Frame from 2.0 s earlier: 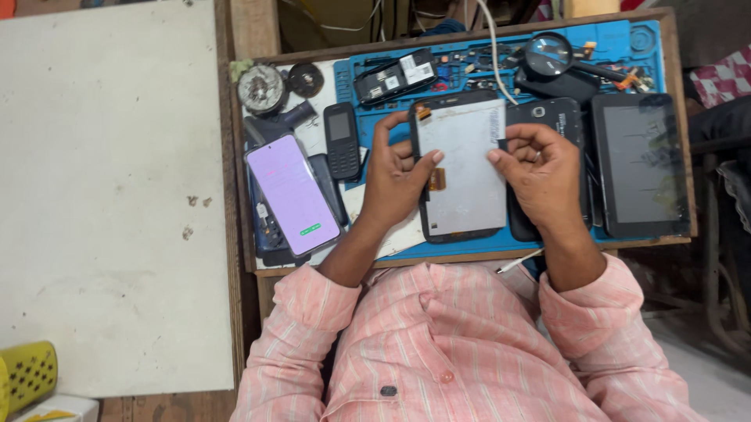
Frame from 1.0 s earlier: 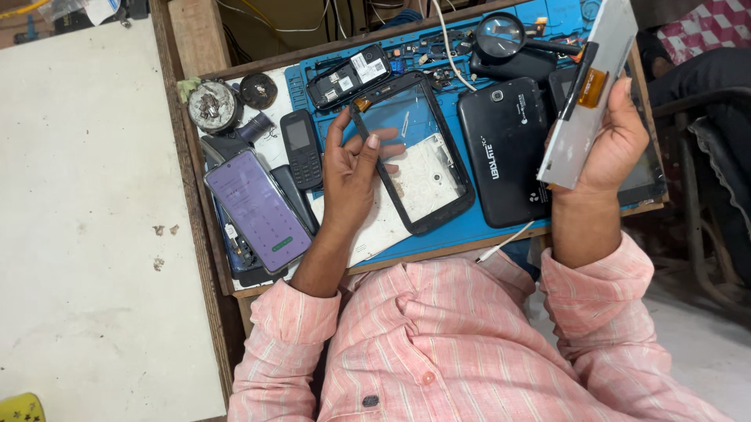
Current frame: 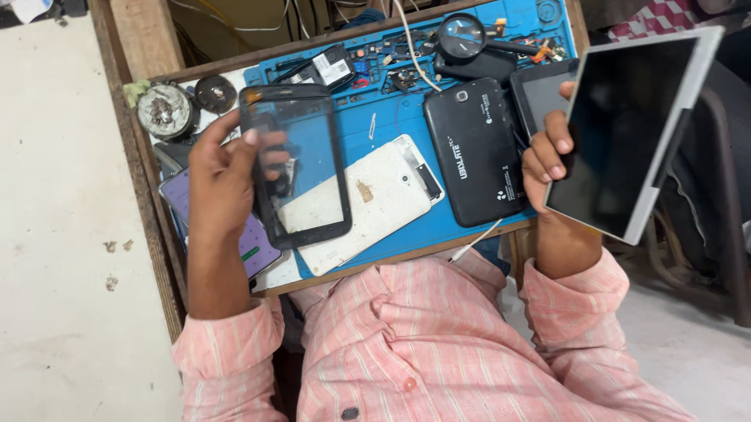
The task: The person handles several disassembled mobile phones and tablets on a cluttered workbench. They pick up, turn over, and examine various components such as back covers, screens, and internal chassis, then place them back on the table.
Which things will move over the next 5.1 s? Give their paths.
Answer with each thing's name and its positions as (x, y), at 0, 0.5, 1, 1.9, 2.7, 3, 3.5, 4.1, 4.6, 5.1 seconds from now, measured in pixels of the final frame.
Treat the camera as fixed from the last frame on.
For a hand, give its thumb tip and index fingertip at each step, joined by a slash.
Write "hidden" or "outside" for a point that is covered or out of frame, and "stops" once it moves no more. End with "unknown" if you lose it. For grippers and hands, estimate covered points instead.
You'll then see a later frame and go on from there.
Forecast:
silver-backed LCD panel: (631, 131) (625, 161) (558, 165) (538, 153) (484, 173) (480, 159) (469, 154) (456, 150) (467, 147) (467, 147)
black-framed clear touchscreen: (296, 164) (306, 143) (279, 127) stops
white tablet back cover: (358, 209) (358, 209) (367, 196) (309, 167) (331, 230) (344, 227) (342, 221) (347, 222) (365, 218) (367, 216)
white tablet body: (427, 178) (427, 178) (427, 178) (427, 178) (427, 178) (427, 178) (427, 178) (427, 178) (397, 204) (386, 208)
left hand: (253, 132)/(252, 109) (316, 141)/(284, 84) (386, 235)/(375, 145) (311, 181)/(321, 97) (358, 272)/(336, 159) (397, 254)/(381, 171) (388, 238)/(376, 164) (390, 245)/(390, 176) (408, 249)/(413, 183) (416, 248)/(421, 160)
right hand: (606, 124)/(568, 99) (601, 140)/(564, 119) (585, 139)/(513, 128) (564, 138)/(495, 129) (497, 151)/(504, 119) (492, 144)/(497, 117) (485, 150)/(496, 107) (460, 158)/(485, 113) (437, 184)/(416, 164) (446, 174)/(422, 159)

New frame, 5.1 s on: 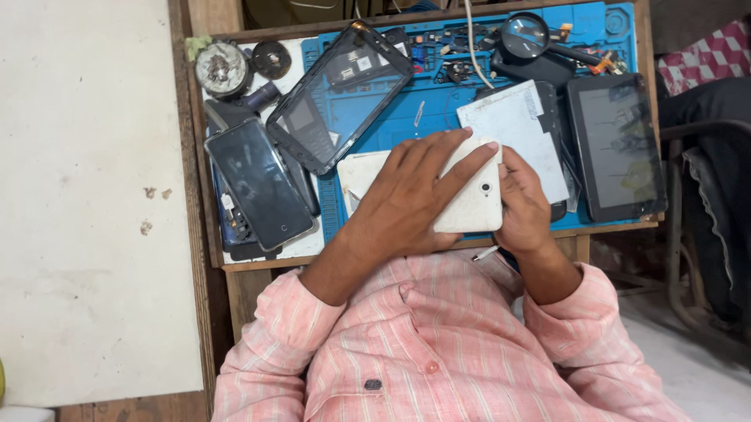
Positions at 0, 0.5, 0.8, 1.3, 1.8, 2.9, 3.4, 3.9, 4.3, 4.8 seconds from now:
white tablet back cover: (420, 190) (254, 148) (321, 142) (397, 144) (397, 147) (483, 104) (369, 171) (369, 176) (379, 181) (408, 189)
white tablet body: (425, 191) (438, 166) (433, 147) (426, 116) (418, 127) (379, 177) (358, 184) (348, 186) (357, 193) (387, 205)
left hand: (458, 232)/(489, 140) (252, 134)/(125, 58) (261, 118)/(265, 93) (348, 115)/(322, 100) (296, 166)/(341, 74) (282, 169)/(372, 97) (276, 168)/(359, 97) (338, 171)/(356, 97) (352, 164)/(350, 101) (386, 168)/(331, 113)
right hand: (499, 164)/(474, 146) (519, 162)/(499, 133) (501, 185)/(500, 130) (482, 184)/(466, 145) (489, 186)/(461, 156) (512, 207)/(482, 134) (395, 251)/(397, 185) (395, 255)/(394, 186) (405, 236)/(405, 191) (428, 219)/(439, 199)

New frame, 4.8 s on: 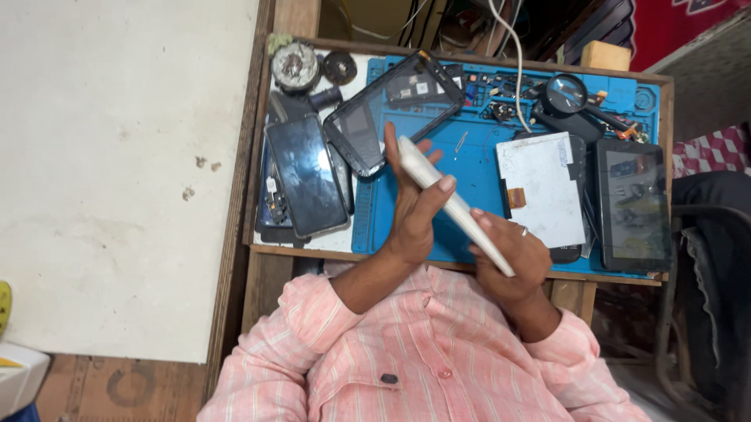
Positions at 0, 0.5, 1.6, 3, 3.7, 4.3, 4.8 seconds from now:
white tablet back cover: (455, 205) (499, 206) (478, 207) (459, 200) (487, 201) (467, 201) (507, 219)
white tablet body: (453, 207) (490, 215) (477, 212) (456, 206) (484, 207) (466, 210) (505, 226)
left hand: (441, 182)/(395, 126) (438, 175)/(458, 162) (453, 200)/(459, 193) (394, 181)/(396, 174) (446, 195)/(447, 187) (427, 212)/(436, 187) (457, 228)/(469, 211)
right hand: (469, 237)/(484, 219) (510, 238)/(508, 206) (499, 226)/(518, 214) (514, 232)/(524, 225) (517, 223)/(533, 221) (491, 224)/(493, 209) (543, 255)/(560, 214)

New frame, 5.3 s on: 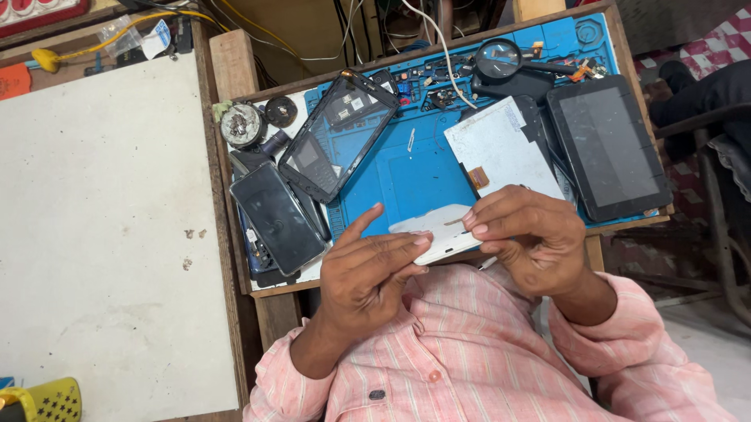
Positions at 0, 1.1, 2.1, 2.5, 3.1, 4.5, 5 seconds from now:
white tablet back cover: (437, 231) (429, 213) (424, 213) (420, 213) (402, 216) (413, 245) (401, 232)
white tablet body: (444, 244) (432, 222) (427, 223) (421, 221) (404, 222) (412, 256) (402, 237)
left hand: (423, 265)/(427, 246) (413, 239)/(411, 218) (415, 238)/(408, 224) (398, 243)/(386, 223) (359, 240)/(359, 226) (410, 265)/(404, 246) (373, 248)/(371, 234)
right hand: (477, 243)/(480, 233) (452, 224)/(460, 202) (449, 221)/(455, 211) (452, 216)/(462, 200) (435, 217)/(442, 203) (431, 254)/(439, 236) (431, 235)/(433, 186)

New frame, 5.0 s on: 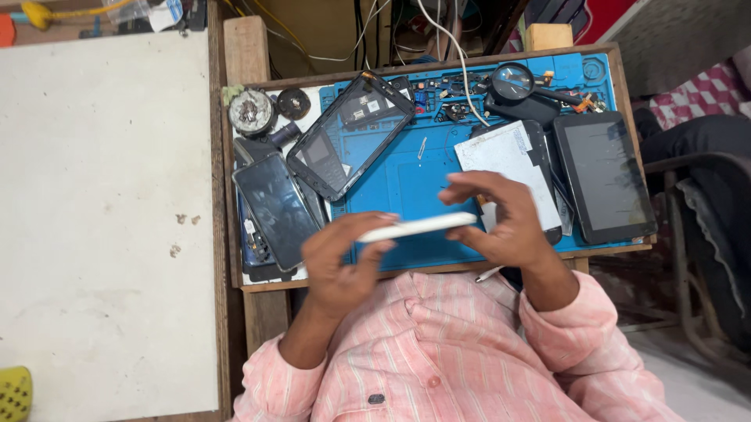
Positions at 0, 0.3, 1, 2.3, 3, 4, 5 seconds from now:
white tablet back cover: (417, 224) (392, 169) hidden (500, 211) (505, 210) (500, 207) hidden
white tablet body: (417, 229) (386, 194) (438, 198) (500, 213) (505, 211) (500, 209) (421, 206)
left hand: (389, 236)/(388, 223) (325, 199)/(320, 184) (371, 215)/(376, 201) (442, 282)/(445, 257) (443, 279)/(444, 261) (441, 250)/(428, 232) (348, 178)/(317, 143)
right hand: (444, 230)/(450, 182) (440, 210)/(443, 194) (507, 165)/(496, 154) (551, 195)/(543, 123) (550, 206)/(552, 135) (549, 191)/(535, 142) (430, 193)/(442, 140)

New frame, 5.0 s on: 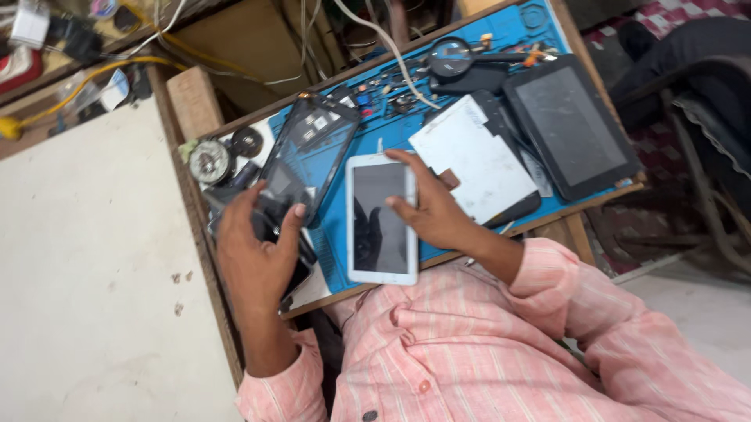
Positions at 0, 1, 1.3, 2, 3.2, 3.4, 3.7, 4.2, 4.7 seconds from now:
silver-backed LCD panel: (472, 161) (450, 161) (396, 196) (351, 213) stops
black-framed clear touchscreen: (307, 158) (307, 162) (252, 168) (318, 198) hidden hidden hidden hidden hidden
white tablet body: (381, 218) (366, 214) stops
black Ubislate back cover: (502, 135) (502, 135) (502, 135) (447, 172) (337, 198) (338, 195) (340, 188) (339, 192) (207, 208)
black tablet: (570, 127) (570, 127) (570, 127) (570, 127) (570, 127) (570, 127) (570, 127) (557, 120) (550, 115)
left hand: (299, 212)/(262, 187) (296, 170)/(264, 142) (224, 180)/(221, 168) (291, 234)/(302, 199) (303, 203)/(355, 159) (293, 205)/(335, 160) (335, 213)/(347, 153) (340, 221)/(347, 154) (188, 265)/(199, 183)
right hand: (387, 203)/(384, 149) (455, 219)/(467, 161) (422, 253)/(423, 189) (448, 234)/(463, 169) (372, 266)/(360, 191) (370, 265)/(359, 189) (363, 268)/(355, 187) (533, 182)/(573, 107) (553, 194)/(563, 122)

